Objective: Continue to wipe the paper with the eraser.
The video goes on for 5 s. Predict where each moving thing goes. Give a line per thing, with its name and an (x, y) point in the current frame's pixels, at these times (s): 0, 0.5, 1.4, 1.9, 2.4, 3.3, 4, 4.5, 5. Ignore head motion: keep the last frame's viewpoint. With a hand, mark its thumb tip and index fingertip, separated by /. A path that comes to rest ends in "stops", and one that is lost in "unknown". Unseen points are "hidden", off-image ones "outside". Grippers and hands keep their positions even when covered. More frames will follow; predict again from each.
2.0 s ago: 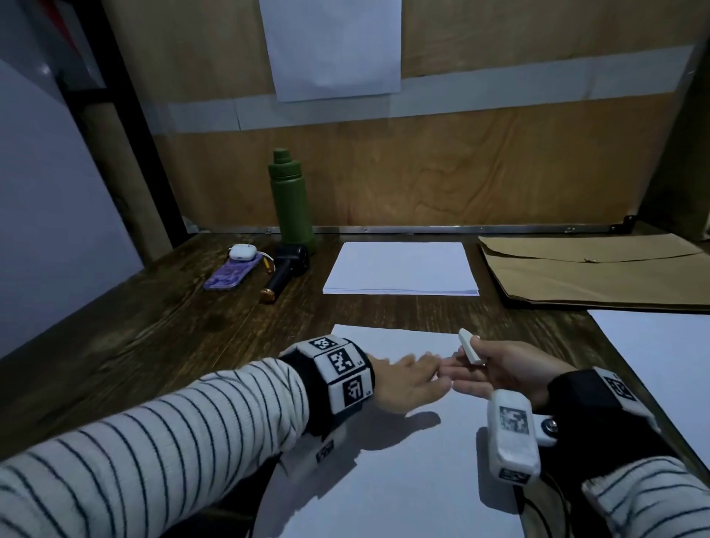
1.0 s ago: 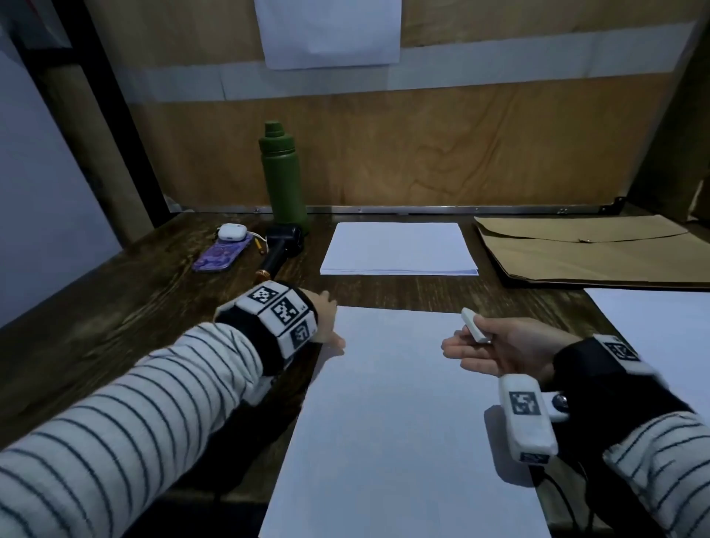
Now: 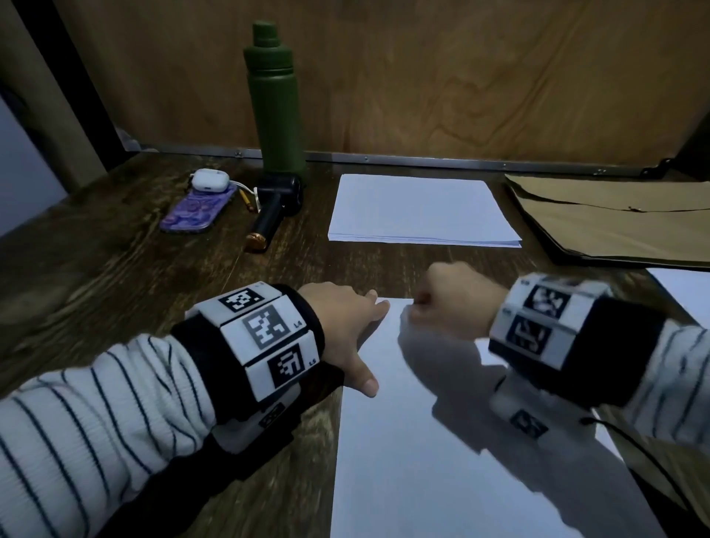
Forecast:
white eraser: (434, 327) (389, 357) (411, 309) (370, 362) (392, 325) (412, 331) (381, 327) (363, 354) (363, 376)
left hand: (375, 393)/(382, 310) (378, 396)/(387, 304) (378, 402)/(383, 306) (372, 399)/(385, 305) (380, 399)/(395, 295) (356, 393)/(376, 308) (353, 404)/(380, 293) stops
right hand: (405, 312)/(419, 329) (390, 346)/(428, 359) (404, 306)/(429, 321) (373, 355)/(405, 380) (385, 323)/(393, 334) (401, 336)/(429, 359) (372, 327)/(390, 342) (364, 338)/(384, 342) (362, 375)/(383, 389)

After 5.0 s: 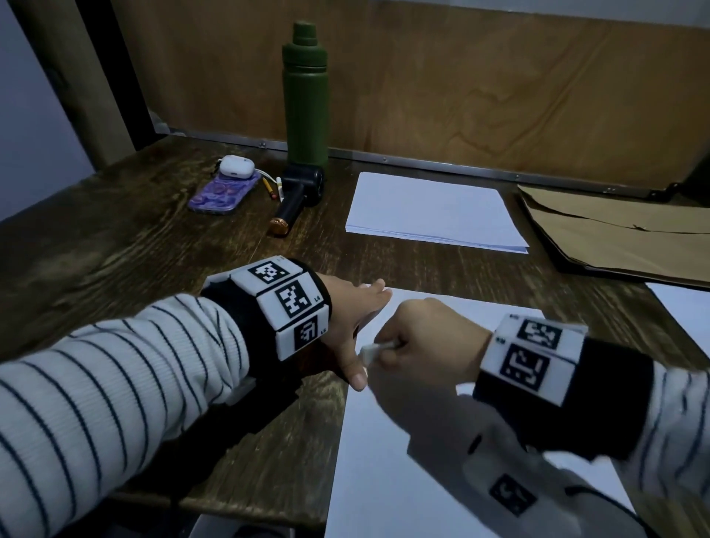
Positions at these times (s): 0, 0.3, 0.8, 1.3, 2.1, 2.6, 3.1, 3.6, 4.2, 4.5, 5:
white eraser: (375, 352) (370, 351) (397, 327) (433, 305) (430, 309) (439, 325) (411, 352) (519, 309) (535, 302) stops
left hand: (361, 383)/(393, 282) (358, 385)/(393, 283) (359, 385)/(389, 286) (391, 378)/(395, 296) (394, 387)/(402, 288) (408, 382)/(401, 285) (404, 384)/(402, 290) (363, 308)/(392, 289) (487, 358)/(497, 311) (402, 377)/(350, 303) (392, 392)/(357, 313)
right hand: (374, 352)/(393, 364) (367, 341)/(376, 345) (389, 329)/(406, 342) (429, 304)/(458, 322) (429, 301)/(459, 316) (431, 322)/(462, 338) (406, 343)/(440, 365) (503, 304)/(507, 331) (536, 300)/(538, 320) stops

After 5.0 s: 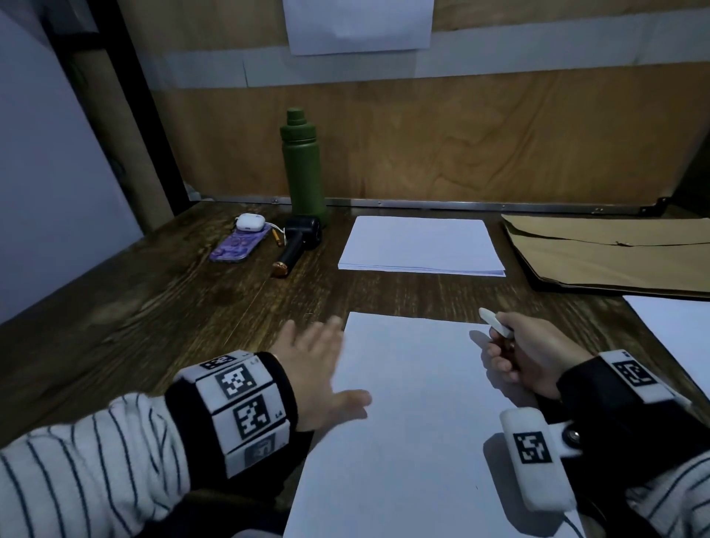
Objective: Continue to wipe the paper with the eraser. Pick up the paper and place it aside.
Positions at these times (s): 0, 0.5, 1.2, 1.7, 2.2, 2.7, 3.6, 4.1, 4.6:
white eraser: (495, 323) (494, 323) (495, 323) (496, 323) (505, 323) (513, 320) (547, 136) hidden hidden
white paper sheet: (416, 419) (416, 419) (416, 419) (416, 419) (433, 441) (430, 435) (416, 226) (394, 193) (265, 79)
left hand: (364, 403)/(339, 337) (490, 408)/(473, 353) (326, 392)/(295, 330) (309, 358)/(284, 334) (411, 350)/(402, 303) (402, 354)/(399, 319) (358, 101)/(367, 112) (334, 64)/(342, 75) (139, 22)/(163, 20)
right hand: (498, 320)/(499, 337) (497, 319)/(499, 336) (499, 318)/(499, 334) (500, 316)/(499, 335) (505, 324)/(510, 337) (510, 321)/(516, 332) (499, 148)/(470, 100) (457, 259)/(419, 254) (416, 253)/(417, 258)

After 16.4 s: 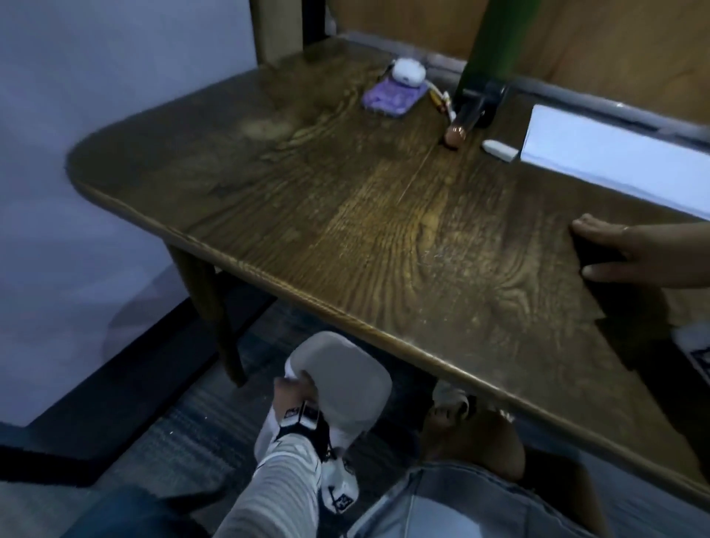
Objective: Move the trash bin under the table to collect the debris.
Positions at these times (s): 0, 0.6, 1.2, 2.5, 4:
white plastic trash bin: hidden (331, 386) (348, 452) (295, 455) (297, 462)

